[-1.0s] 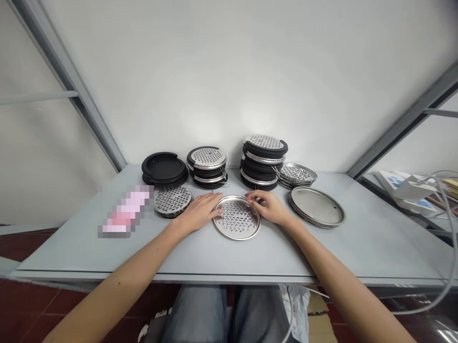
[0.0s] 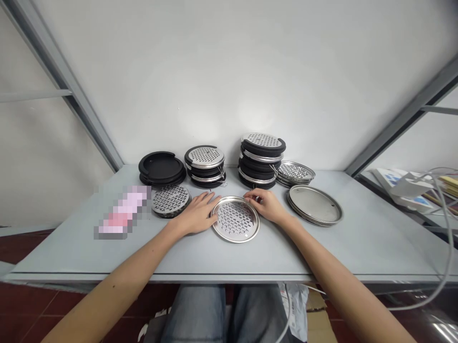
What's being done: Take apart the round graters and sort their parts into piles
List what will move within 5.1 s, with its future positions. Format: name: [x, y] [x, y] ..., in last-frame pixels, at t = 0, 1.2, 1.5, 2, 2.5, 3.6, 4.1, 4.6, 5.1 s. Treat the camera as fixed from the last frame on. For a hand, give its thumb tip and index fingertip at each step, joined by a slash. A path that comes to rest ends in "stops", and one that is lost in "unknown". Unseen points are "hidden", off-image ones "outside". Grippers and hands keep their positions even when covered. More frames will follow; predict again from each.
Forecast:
perforated steel grater disc: [235, 219] [236, 219] [237, 218] [239, 213] [235, 204] [231, 211] [233, 212] stops
round steel tray: [235, 220] [236, 220] [237, 219] [239, 214] [235, 205] [231, 212] [233, 213] stops
left hand: [218, 213]/[222, 198] [218, 208]/[220, 192] [227, 218]/[223, 196] [226, 222]/[227, 194] [223, 211]/[224, 196] [231, 223]/[223, 193] [233, 232]/[228, 198] stops

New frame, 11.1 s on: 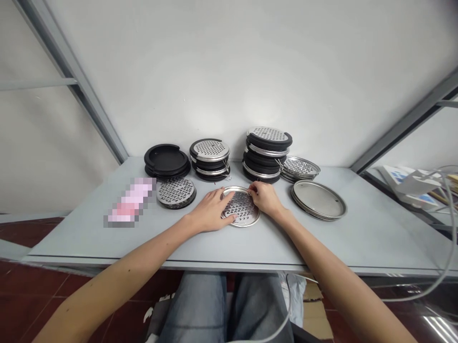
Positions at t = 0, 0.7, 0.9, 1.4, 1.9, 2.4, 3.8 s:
perforated steel grater disc: [240, 207] [240, 207] [240, 207] [241, 208] [241, 210] [242, 211] [244, 194]
left hand: [236, 217]/[235, 192] [235, 217]/[233, 187] [234, 217]/[233, 188] [235, 224]/[235, 193] [235, 226]/[236, 194] [235, 228]/[237, 194] [233, 214]/[227, 179]
right hand: [249, 190]/[248, 191] [252, 187]/[251, 190] [257, 186]/[256, 188] [254, 189]/[250, 188] [248, 197]/[248, 199] [247, 199]/[248, 200] [257, 185]/[257, 179]

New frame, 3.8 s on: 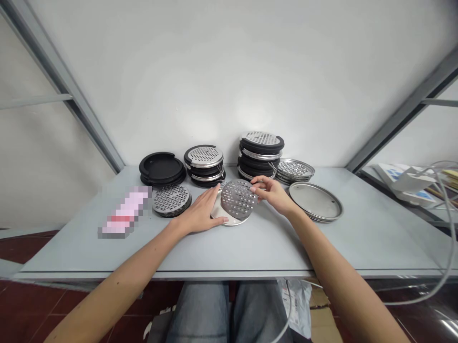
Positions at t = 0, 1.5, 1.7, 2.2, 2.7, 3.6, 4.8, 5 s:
perforated steel grater disc: [238, 199] [170, 193] [171, 193] [171, 195] stops
left hand: [228, 219]/[221, 184] [185, 198]/[164, 179] [186, 196]/[165, 179] [187, 199]/[166, 178] [188, 200]/[164, 177] [190, 200]/[167, 179] [224, 232]/[226, 191] [226, 230]/[227, 194]
right hand: [251, 189]/[251, 184] [247, 187]/[248, 188] [246, 188]/[247, 190] [245, 188]/[247, 191] [245, 189]/[246, 192] [245, 190]/[245, 192] [248, 193]/[243, 189] [245, 195]/[240, 193]

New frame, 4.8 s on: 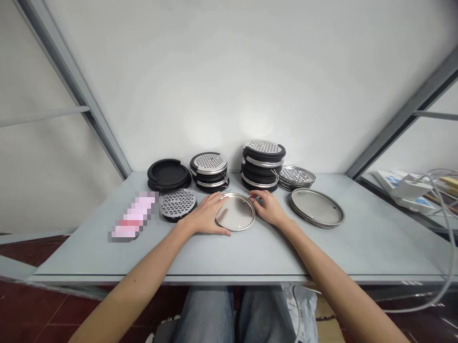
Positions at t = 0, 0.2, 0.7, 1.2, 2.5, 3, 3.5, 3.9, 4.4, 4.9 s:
round steel tray: [235, 212] [234, 210] [239, 200] [268, 210] [314, 203] [314, 203] stops
left hand: [230, 237]/[231, 196] [232, 235]/[232, 200] [226, 201]/[231, 203] [222, 198]/[225, 184] [229, 208]/[232, 211] [229, 208]/[232, 212] [230, 209]/[232, 211] [229, 211]/[230, 208] [228, 217]/[226, 205] [229, 215]/[228, 205]
right hand: [252, 199]/[247, 195] [249, 200]/[244, 199] [250, 204]/[245, 193] [282, 231]/[278, 224] [316, 200]/[315, 196] unknown

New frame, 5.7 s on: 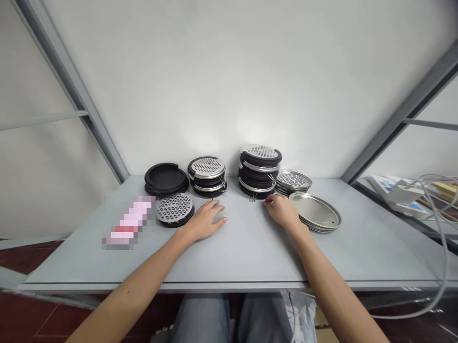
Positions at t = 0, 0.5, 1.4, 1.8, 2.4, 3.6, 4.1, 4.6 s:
round grater with black rim: [206, 168] [206, 168] [205, 168] [207, 167] [240, 201] [236, 216] [237, 214] [238, 212]
left hand: [226, 219]/[224, 209] [225, 220]/[224, 209] [225, 224]/[226, 211] [225, 223]/[226, 211] [226, 214]/[217, 184] [235, 240]/[227, 200] [235, 237]/[230, 199] [233, 226]/[231, 203]
right hand: [268, 203]/[266, 203] [257, 199]/[256, 202] [208, 181]/[204, 169] [211, 175]/[206, 167] [256, 214]/[248, 201] [244, 239]/[235, 221] [250, 233]/[239, 217] [256, 224]/[247, 213]

